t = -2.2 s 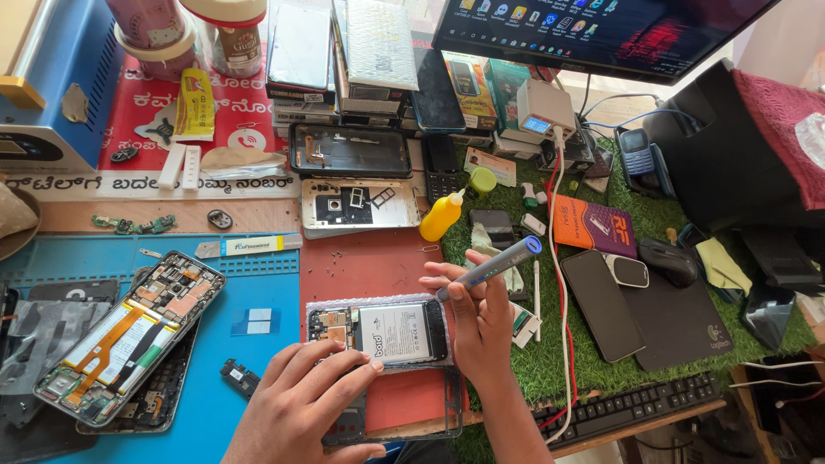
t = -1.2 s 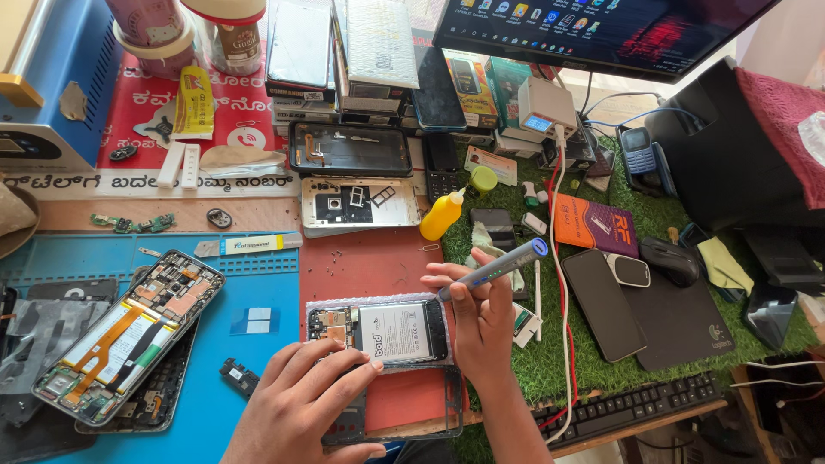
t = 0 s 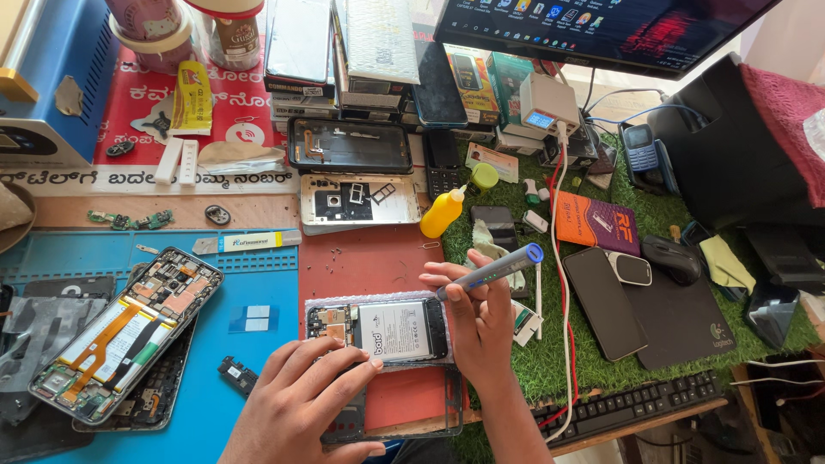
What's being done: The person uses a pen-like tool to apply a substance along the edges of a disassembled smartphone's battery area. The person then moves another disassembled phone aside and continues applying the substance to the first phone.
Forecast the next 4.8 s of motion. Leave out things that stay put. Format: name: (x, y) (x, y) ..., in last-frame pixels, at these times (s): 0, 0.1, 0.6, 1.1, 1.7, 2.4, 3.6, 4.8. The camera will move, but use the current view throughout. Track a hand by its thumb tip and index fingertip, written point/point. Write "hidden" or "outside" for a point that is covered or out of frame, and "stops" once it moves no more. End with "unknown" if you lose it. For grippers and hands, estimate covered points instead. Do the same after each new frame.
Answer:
grey pen-shaped electric screwdriver with blue cap: (492, 272) (494, 273) (501, 270) (514, 277) (510, 275) (533, 278) (506, 274) (500, 274)
right hand: (454, 289)/(467, 257) (454, 290)/(469, 256) (459, 287)/(474, 257) (473, 283)/(488, 263) (473, 282)/(482, 257) (497, 285)/(506, 262) (467, 287)/(480, 264) (465, 288)/(476, 261)

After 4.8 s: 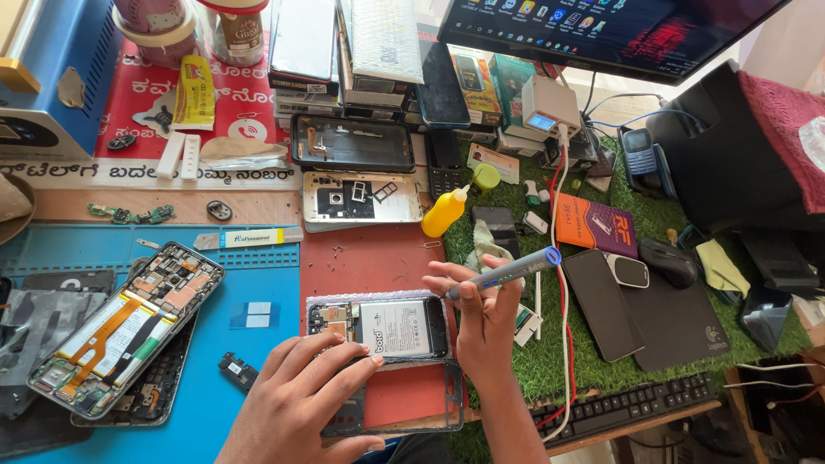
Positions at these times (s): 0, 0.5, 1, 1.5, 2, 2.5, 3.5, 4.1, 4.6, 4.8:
grey pen-shaped electric screwdriver with blue cap: (504, 273) (506, 273) (515, 274) (515, 273) (515, 273) (512, 273) (513, 276) (521, 278) (521, 280) (528, 283)
right hand: (468, 287)/(480, 261) (469, 286)/(482, 259) (477, 286)/(492, 255) (477, 284)/(492, 255) (478, 284)/(491, 256) (475, 285)/(489, 256) (475, 288)/(490, 257) (484, 282)/(495, 258) (486, 286)/(494, 258) (492, 289)/(501, 259)

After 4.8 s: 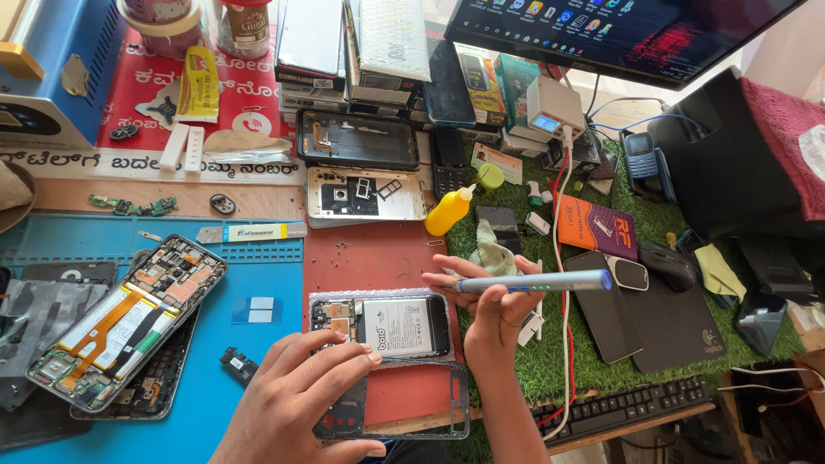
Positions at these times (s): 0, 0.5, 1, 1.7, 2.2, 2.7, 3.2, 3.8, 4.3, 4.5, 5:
grey pen-shaped electric screwdriver with blue cap: (532, 282) (549, 331) (545, 331) (544, 339) (521, 342) (520, 344) (524, 346) (524, 348) (525, 345) (526, 346) (560, 336)
right hand: (496, 287)/(506, 258) (522, 338)/(526, 309) (514, 340)/(521, 312) (507, 347)/(517, 315) (481, 349)/(496, 319) (480, 351)/(496, 318) (486, 350)/(500, 319) (485, 350)/(501, 319) (486, 351)/(503, 316) (487, 352)/(506, 315) (518, 340)/(533, 303)

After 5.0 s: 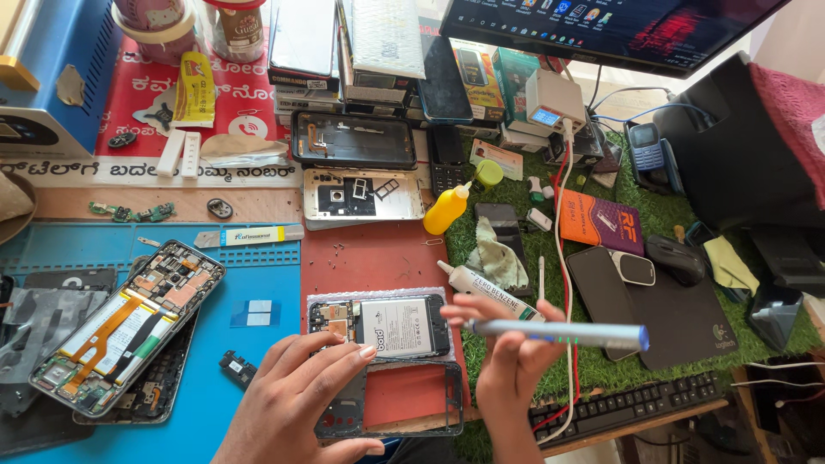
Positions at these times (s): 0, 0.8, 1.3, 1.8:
grey pen-shaped electric screwdriver with blue cap: (557, 333) (559, 295) (532, 331) (525, 340)
right hand: (514, 337)/(530, 299) (519, 307)/(525, 269) (501, 341)/(507, 307) (483, 348)/(495, 314)

